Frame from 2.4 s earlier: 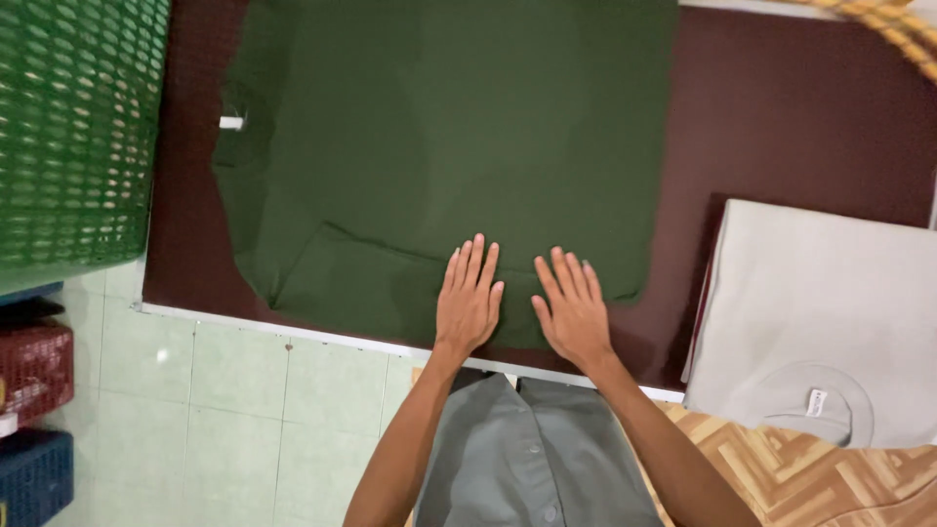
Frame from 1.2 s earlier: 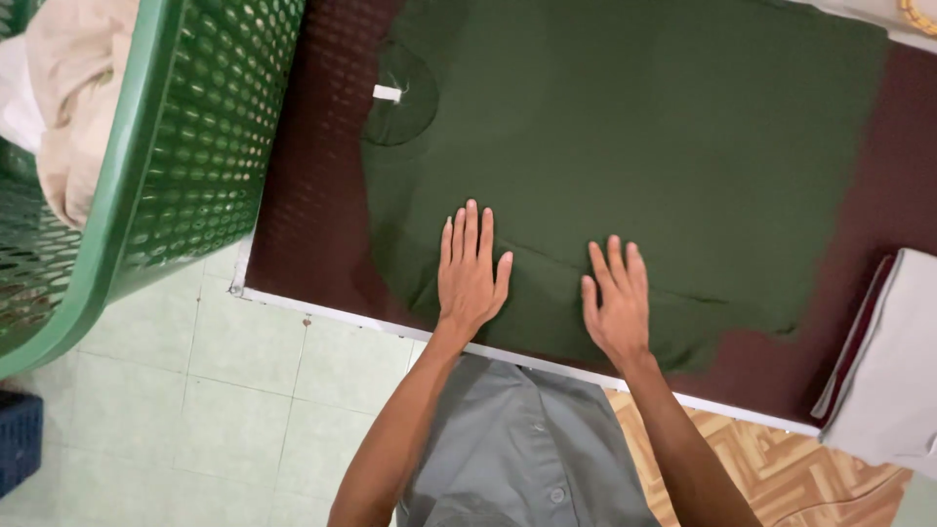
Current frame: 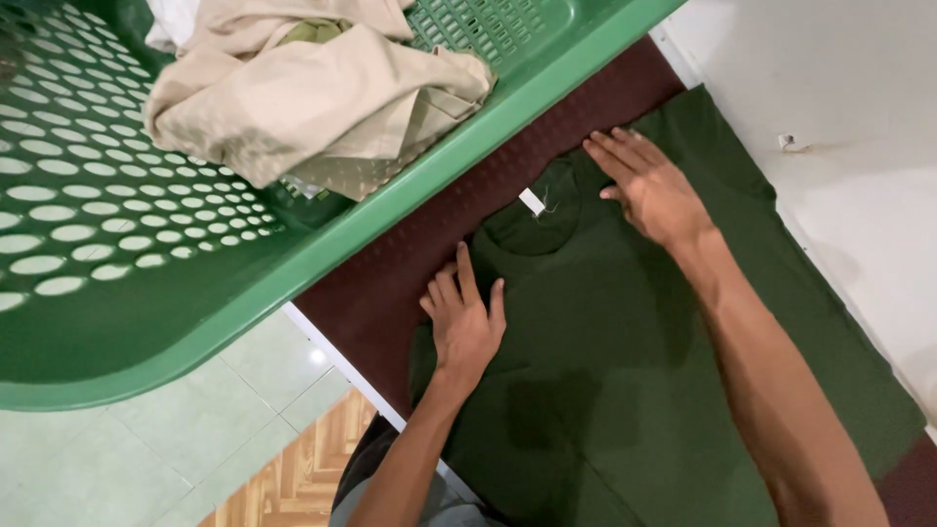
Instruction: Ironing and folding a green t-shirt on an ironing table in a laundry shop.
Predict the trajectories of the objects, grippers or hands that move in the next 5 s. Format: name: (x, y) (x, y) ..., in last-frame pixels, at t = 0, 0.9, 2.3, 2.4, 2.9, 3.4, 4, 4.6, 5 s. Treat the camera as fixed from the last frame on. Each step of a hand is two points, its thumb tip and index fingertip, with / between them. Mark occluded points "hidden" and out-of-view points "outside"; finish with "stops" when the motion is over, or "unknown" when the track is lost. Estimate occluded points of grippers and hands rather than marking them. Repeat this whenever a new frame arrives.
dark green t-shirt: (651, 344) (646, 351) (644, 375) (631, 368) (614, 385) (614, 385) (614, 385) (614, 385) (632, 369)
left hand: (501, 280)/(464, 246) (481, 287)/(469, 274) (597, 228)/(602, 220) (541, 221)/(555, 222) (503, 214)/(530, 208) (686, 318)/(721, 311) (819, 484)/(842, 465) (823, 504)/(859, 455) (837, 468)/(866, 455)
right hand: (596, 199)/(585, 146) (593, 192)/(612, 180) (490, 419)/(502, 390) (462, 415)/(468, 389) (418, 419)/(435, 387) (600, 489)/(635, 467) outside outside (727, 526)/outside

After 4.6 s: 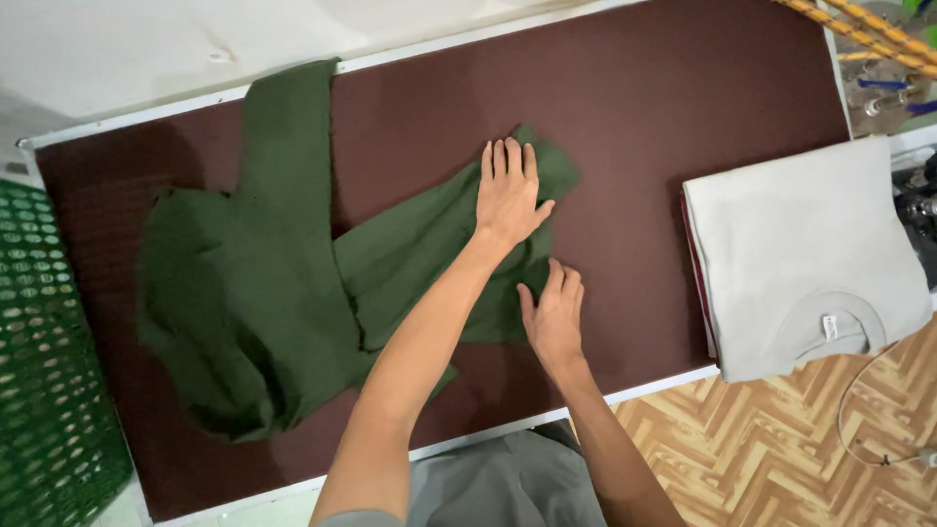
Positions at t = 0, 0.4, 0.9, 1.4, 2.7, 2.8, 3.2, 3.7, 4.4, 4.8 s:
dark green t-shirt: (344, 271) (340, 261) (352, 262) (353, 256) (346, 260) (347, 257) (383, 261) (368, 263) (373, 297) (364, 334)
left hand: (549, 203)/(525, 149) (524, 173)/(529, 145) (530, 166)/(539, 145) (552, 203)/(569, 173) (492, 279)/(492, 251) (471, 266)/(472, 238) (352, 221)/(331, 191) (337, 262)/(327, 232) (269, 319)/(289, 291) (309, 406)/(307, 385)
right hand: (521, 286)/(548, 261) (520, 283)/(546, 269) (526, 272)/(542, 282) (546, 170)/(536, 163) (507, 143)/(483, 131) (486, 144)/(464, 132) (382, 167)/(377, 143) (346, 152)/(355, 128) (388, 359)/(363, 365) (362, 349)/(394, 322)

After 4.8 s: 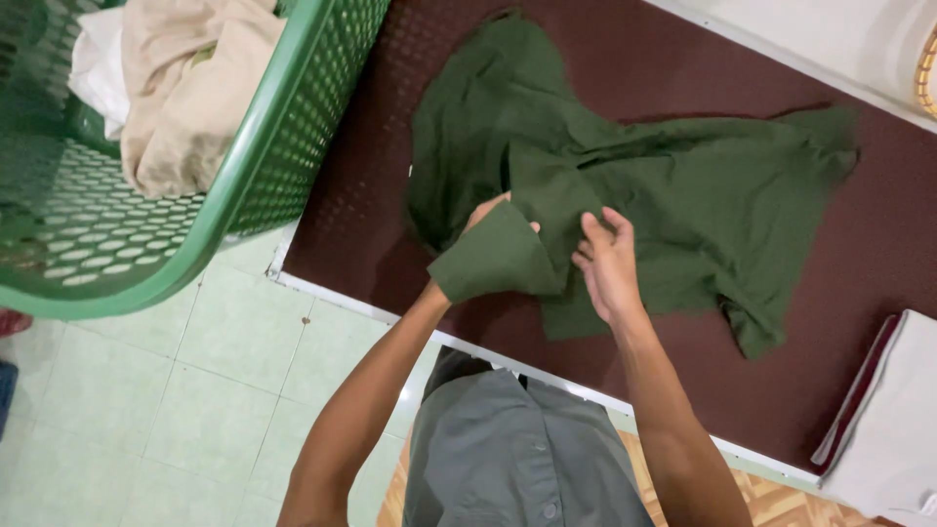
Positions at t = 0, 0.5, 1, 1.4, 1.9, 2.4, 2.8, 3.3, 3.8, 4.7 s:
dark green t-shirt: (615, 198) (554, 203) (472, 206) (465, 201) (464, 191) (454, 190) (438, 203) (428, 216) (431, 215) (444, 213)
left hand: (532, 232)/(537, 214) (426, 314)/(443, 278) (391, 290)/(385, 268) (362, 325)/(364, 315) (356, 282)/(356, 281) (366, 263)/(368, 267) (323, 275)/(321, 273) (343, 269)/(345, 267) (362, 273)/(334, 267) (332, 258)/(327, 253)
right hand: (584, 214)/(603, 211) (466, 300)/(481, 285) (399, 343)/(419, 323) (443, 288)/(467, 285) (428, 327)/(450, 314) (427, 296)/(453, 289) (414, 313)/(429, 316) (389, 320)/(408, 334) (387, 321)/(399, 347) (415, 285)/(413, 280)

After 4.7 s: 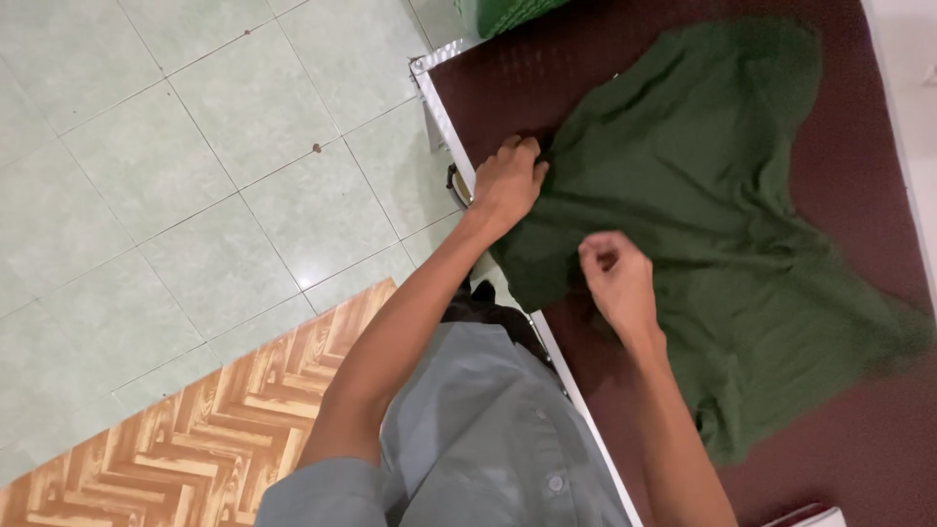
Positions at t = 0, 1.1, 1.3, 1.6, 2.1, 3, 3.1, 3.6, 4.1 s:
dark green t-shirt: (703, 234) (663, 232) (674, 240) (708, 267) (728, 318) (758, 349) (757, 348) (770, 364) (794, 369)
left hand: (543, 166)/(533, 155) (572, 99)/(557, 72) (577, 97)/(556, 67) (640, 112)/(636, 48) (790, 179)/(913, 112) (768, 252)/(794, 217) (776, 263)/(810, 230) (788, 279)/(786, 292) (812, 326)/(820, 292)
right hand: (586, 253)/(585, 246) (672, 47)/(691, 29) (721, 44)/(751, 5) (839, 108)/(858, 69) (834, 178)/(807, 164) (719, 267)/(745, 250) (722, 272)/(744, 261) (753, 295)/(766, 279) (778, 303)/(795, 295)

